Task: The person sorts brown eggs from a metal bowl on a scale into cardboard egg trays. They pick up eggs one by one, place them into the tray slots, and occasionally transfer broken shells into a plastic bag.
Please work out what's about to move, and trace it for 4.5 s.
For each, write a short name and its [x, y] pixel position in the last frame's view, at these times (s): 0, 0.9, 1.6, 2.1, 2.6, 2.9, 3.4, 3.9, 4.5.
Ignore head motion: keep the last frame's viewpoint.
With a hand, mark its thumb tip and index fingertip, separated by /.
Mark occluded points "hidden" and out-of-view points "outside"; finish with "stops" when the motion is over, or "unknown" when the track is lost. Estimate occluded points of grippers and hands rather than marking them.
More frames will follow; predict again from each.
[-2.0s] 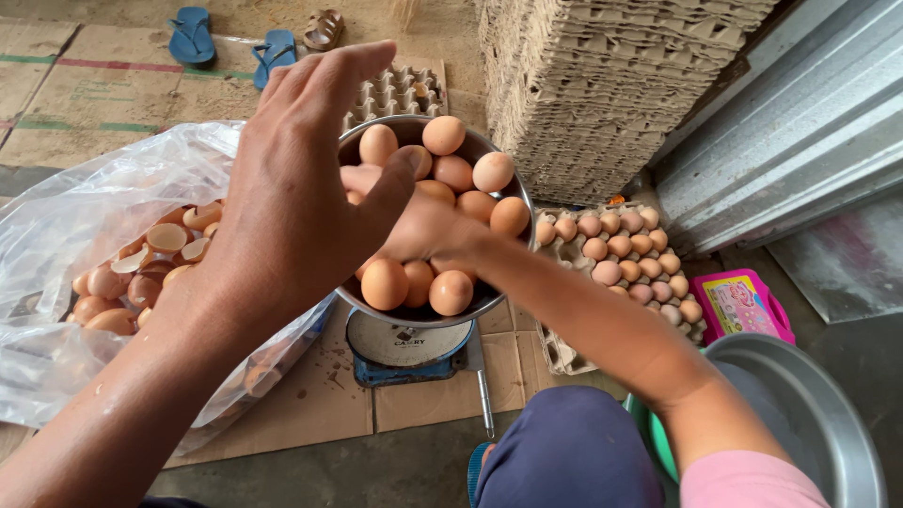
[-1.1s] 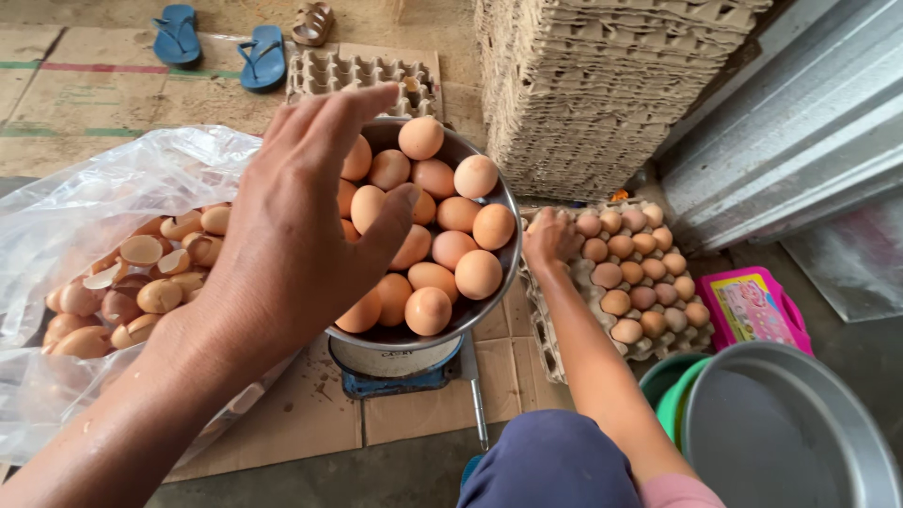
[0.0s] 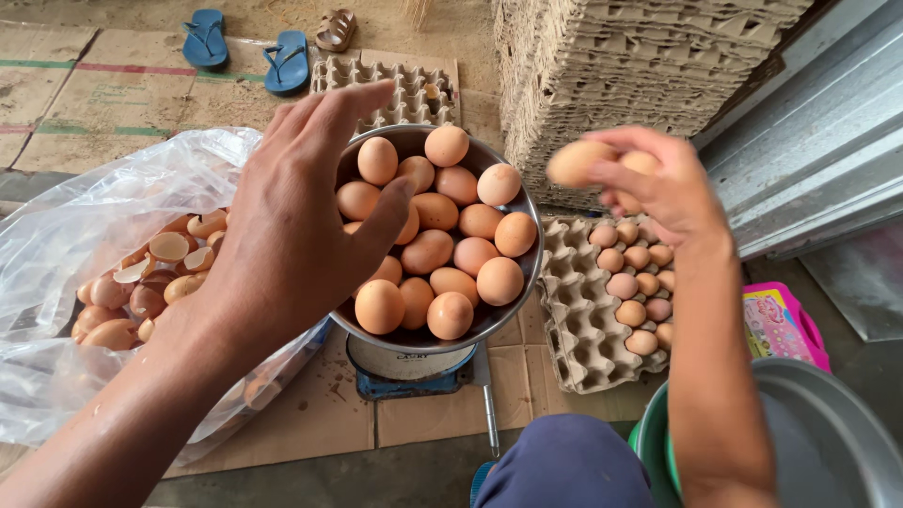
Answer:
brown egg: [578, 162] [318, 200] hidden hidden hidden hidden hidden hidden [350, 219]
brown egg: [638, 172] [459, 215] [471, 226] stops
brown egg: hidden hidden [658, 343] [658, 343] [648, 321] [662, 274] [426, 275] [413, 271] [413, 271]
brown egg: hidden hidden hidden hidden hidden [695, 281] [450, 249] [447, 155] [436, 194]
left hand: [399, 182]/[381, 83] [358, 186]/[322, 54] [445, 213]/[433, 108] [457, 217]/[446, 112] [433, 197]/[407, 83] [406, 194]/[376, 76] [383, 195]/[339, 59] [383, 197]/[348, 59] [414, 202]/[393, 85]
right hand: [598, 176]/[595, 146] [297, 242]/[284, 195] [657, 314]/[677, 301] [650, 325]/[679, 321] [625, 308]/[647, 297] [648, 275]/[669, 258] [426, 307]/[410, 248] [434, 182]/[417, 143] [592, 150]/[590, 118]

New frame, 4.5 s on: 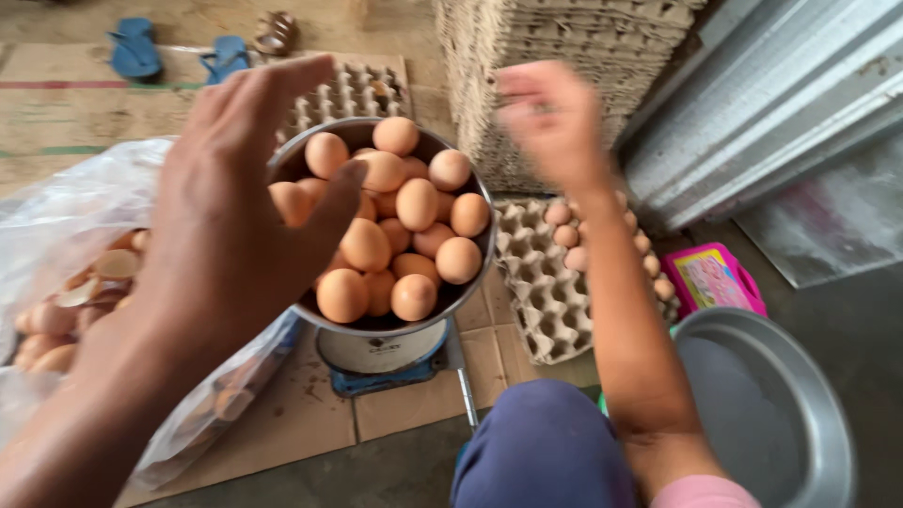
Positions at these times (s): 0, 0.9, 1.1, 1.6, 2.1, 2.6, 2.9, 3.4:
brown egg: hidden hidden [569, 237] [569, 181] [415, 252] [407, 252] stops
pinkish brown egg: hidden hidden hidden [616, 187] [412, 210] [387, 177] [384, 207] [370, 208]
left hand: [350, 167]/[319, 61] [395, 180]/[377, 88] [392, 178]/[374, 82] [365, 162]/[338, 66] [334, 155]/[283, 40] [323, 160]/[271, 45] [334, 183]/[281, 97] [334, 249]/[317, 214]
right hand: [522, 127]/[517, 98] [572, 231]/[593, 226] [556, 241]/[579, 229] [571, 193]/[575, 175] [409, 268]/[410, 225] [375, 219]/[356, 168] [379, 233]/[374, 187] [438, 218]/[457, 170]

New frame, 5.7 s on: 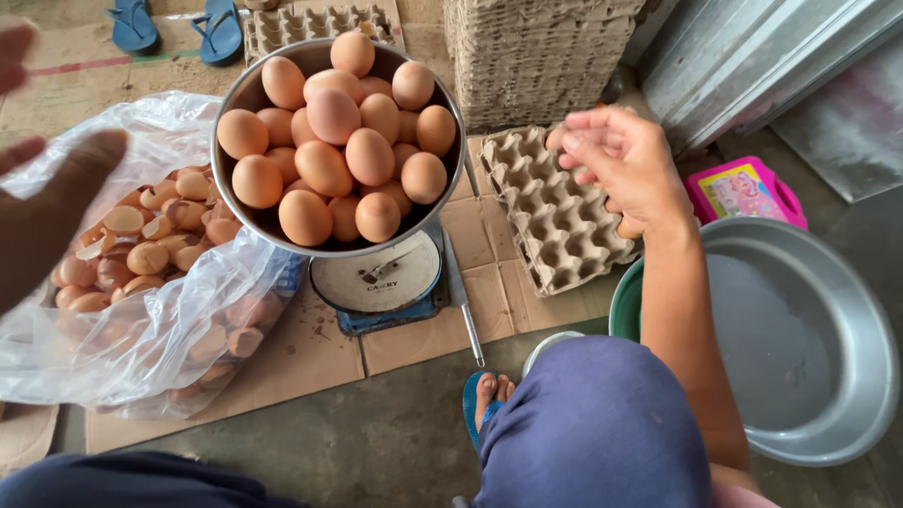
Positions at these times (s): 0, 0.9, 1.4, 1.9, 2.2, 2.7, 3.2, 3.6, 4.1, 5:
brown egg: [423, 176] [423, 176] [423, 176] [423, 176] [410, 166] [482, 97] [445, 127] [425, 125] [403, 159] [403, 160]
left hand: [121, 138]/[37, 48] [519, 253]/[532, 196] [502, 263]/[514, 203] [341, 205]/[342, 145] [327, 156]/[331, 79] [306, 128]/[293, 34] [343, 136]/[340, 48] [333, 135]/[329, 46] [327, 131]/[321, 35] [340, 169]/[305, 31]
right hand: [574, 140]/[572, 127] [689, 147]/[693, 141] [678, 147]/[683, 141] [443, 152]/[429, 110] [403, 194]/[404, 133] [471, 51]/[459, 61] [428, 74]/[426, 93] [422, 96]/[408, 88] [397, 184]/[391, 129] [387, 138]/[386, 87]

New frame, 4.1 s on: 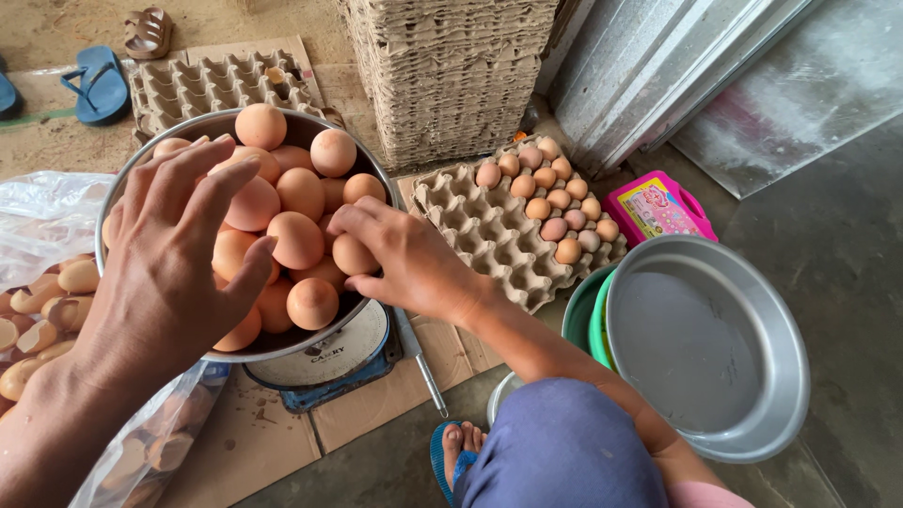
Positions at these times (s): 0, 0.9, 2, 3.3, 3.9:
left hand: [270, 248]/[252, 157] [295, 301]/[238, 172] [291, 307]/[233, 179] [294, 313]/[242, 188] [296, 312]/[251, 187]
right hand: [350, 278]/[337, 224] [339, 249]/[331, 196] [338, 251]/[334, 201] [337, 259]/[333, 209] [339, 257]/[340, 209]

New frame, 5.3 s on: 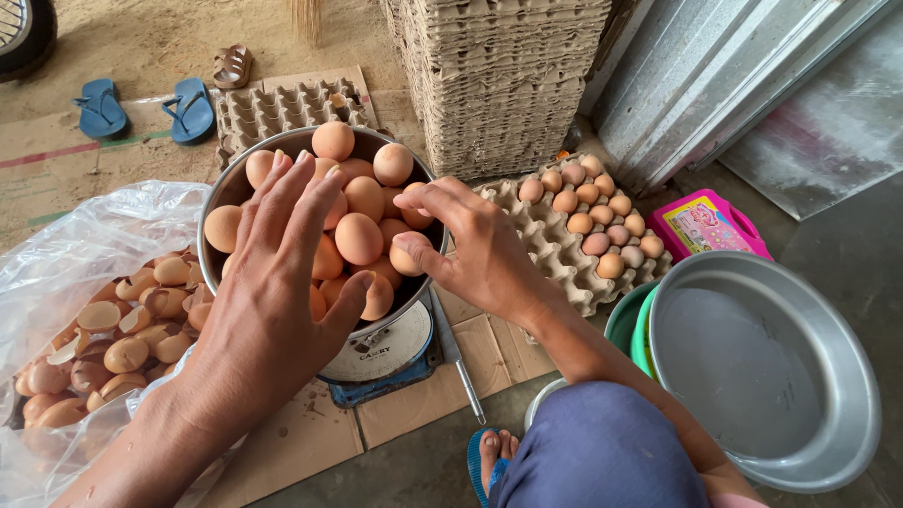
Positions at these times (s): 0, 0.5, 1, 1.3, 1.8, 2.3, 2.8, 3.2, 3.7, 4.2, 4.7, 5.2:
brown egg: [358, 238] [358, 238] [358, 238] [358, 238] [358, 238] [358, 238] [358, 238] [358, 238] [364, 229] [362, 226] [378, 209] [176, 198]
pinkish brown egg: [332, 207] [332, 207] [332, 207] [332, 207] [332, 207] [332, 207] [332, 207] [335, 195] [339, 183] [335, 181] [284, 157] outside
brown egg: [411, 253] [411, 253] [411, 253] [411, 253] [411, 253] [411, 253] [411, 253] [423, 222] [414, 212] [396, 225] [420, 209] [264, 203]
left hand: [363, 282]/[336, 172] [363, 282]/[336, 172] [361, 280]/[337, 169] [361, 280]/[337, 168] [362, 279]/[338, 166] [364, 287]/[337, 180] [338, 266]/[310, 174] [352, 227]/[321, 169] [362, 191]/[315, 178] [356, 189]/[312, 178] [273, 146]/[277, 145] outside
right hand: [399, 241]/[402, 201] [398, 242]/[401, 201] [400, 239]/[403, 201] [400, 239]/[403, 200] [400, 239]/[403, 199] [401, 248]/[402, 210] [423, 269]/[416, 219] [407, 244]/[411, 210] [368, 234]/[384, 202] [353, 253]/[355, 197] [376, 229]/[383, 190] [213, 206]/[185, 157]

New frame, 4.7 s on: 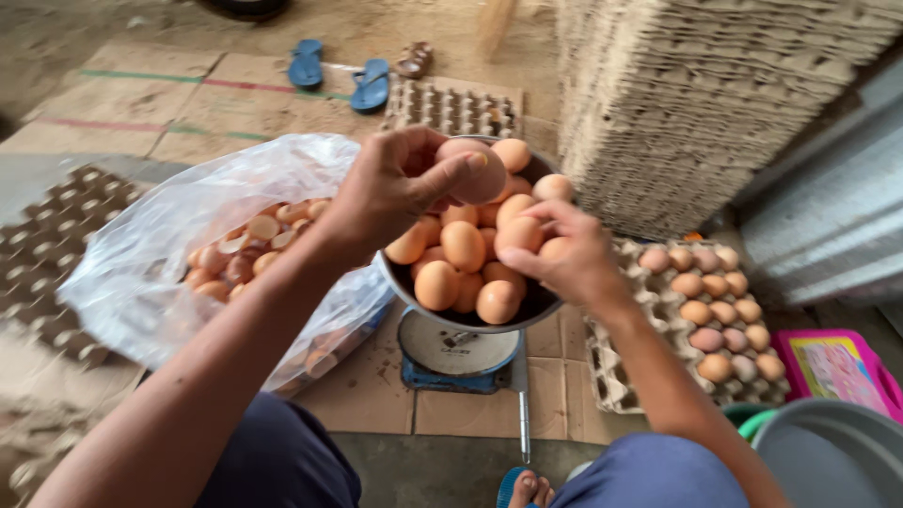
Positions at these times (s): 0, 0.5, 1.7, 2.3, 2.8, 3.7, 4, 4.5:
brown egg: [405, 243] [405, 243] [405, 243] [405, 243] [392, 241] [360, 181] hidden hidden
brown egg: [392, 202] [392, 202] [392, 202] [392, 202] [392, 202] [392, 202] [404, 197] [293, 183]
brown egg: [515, 210] [515, 210] [515, 210] [515, 210] [515, 210] [502, 224] [482, 233] [520, 183]
brown egg: [463, 246] [463, 246] [463, 246] [463, 246] [463, 246] [463, 246] [451, 239] [463, 194]
brown egg: [518, 237] [389, 182] outside outside stops
pinkish brown egg: [471, 171] [22, 391] outside outside stops
brown egg: [556, 251] [452, 209] [6, 443] outside outside stops
left hand: [471, 161]/[468, 159] [9, 400]/[5, 358] outside outside [395, 274]/[382, 233] [369, 156]/[369, 150] [391, 223]/[406, 183] [305, 217]/[292, 155]
right hand: [507, 253]/[524, 221] [414, 193]/[404, 148] outside outside [465, 191]/[439, 155] [455, 238]/[454, 212] [454, 268]/[436, 222] [456, 215]/[445, 173]

